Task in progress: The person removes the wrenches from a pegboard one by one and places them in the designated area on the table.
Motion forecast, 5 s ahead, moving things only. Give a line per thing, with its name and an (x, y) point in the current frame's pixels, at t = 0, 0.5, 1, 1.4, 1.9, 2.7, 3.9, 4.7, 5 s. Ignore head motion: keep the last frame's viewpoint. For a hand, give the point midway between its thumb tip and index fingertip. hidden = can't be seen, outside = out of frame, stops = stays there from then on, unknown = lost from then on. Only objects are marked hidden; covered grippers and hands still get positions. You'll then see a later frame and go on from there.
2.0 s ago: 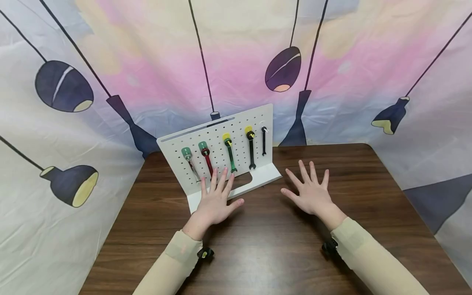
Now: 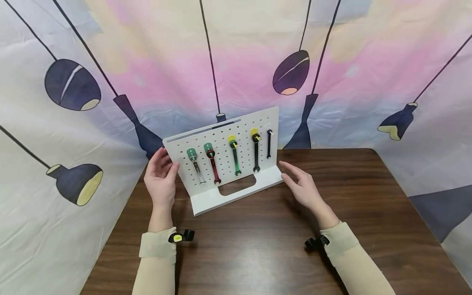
small purple wrench: (269, 144) (269, 144) (269, 144) (269, 144) (269, 144) (269, 145) (272, 149) (274, 153) (275, 154)
right hand: (276, 169) (271, 170) (271, 167) (272, 155) (268, 145) (262, 142) (266, 147) (267, 152) (268, 153)

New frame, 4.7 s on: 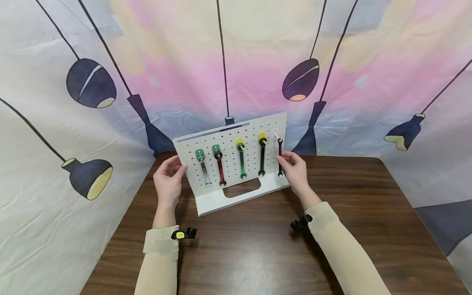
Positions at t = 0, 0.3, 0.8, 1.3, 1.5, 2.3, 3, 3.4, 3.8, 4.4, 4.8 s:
small purple wrench: (280, 157) (281, 158) (282, 159) (284, 159) (284, 159) (284, 158) (284, 161) (289, 166) (296, 176) (299, 185) (299, 188)
right hand: (273, 156) (274, 157) (276, 157) (277, 157) (277, 157) (278, 155) (278, 158) (282, 165) (289, 174) (293, 183) (293, 186)

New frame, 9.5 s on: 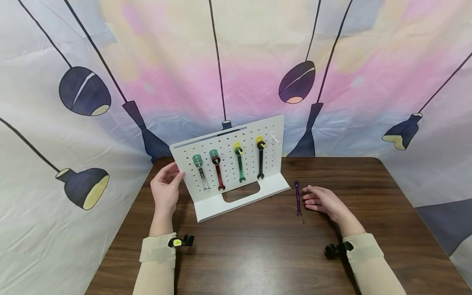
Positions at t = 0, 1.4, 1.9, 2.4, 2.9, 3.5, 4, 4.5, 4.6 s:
right hand: (301, 189) (271, 177) (262, 175) (260, 174) (259, 169) (256, 168) stops

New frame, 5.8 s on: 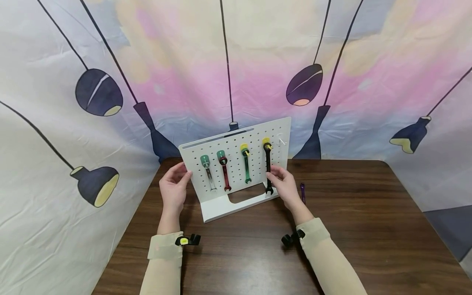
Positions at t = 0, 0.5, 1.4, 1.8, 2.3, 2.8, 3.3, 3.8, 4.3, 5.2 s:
right hand: (262, 171) (264, 171) (265, 172) (265, 173) (267, 175) stops

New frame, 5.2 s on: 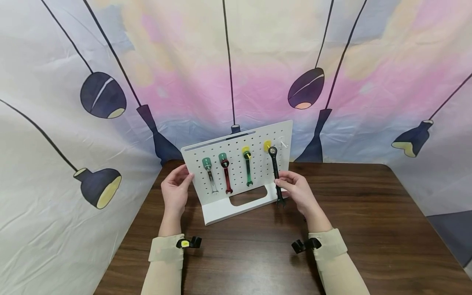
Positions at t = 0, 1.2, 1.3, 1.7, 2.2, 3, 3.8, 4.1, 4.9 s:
large black wrench: (277, 175) (278, 176) (278, 176) (279, 178) (287, 182) (299, 188) (307, 196) (309, 200) (311, 202)
right hand: (270, 179) (272, 179) (272, 179) (273, 181) (281, 184) (293, 190) (301, 197) (303, 200) (306, 202)

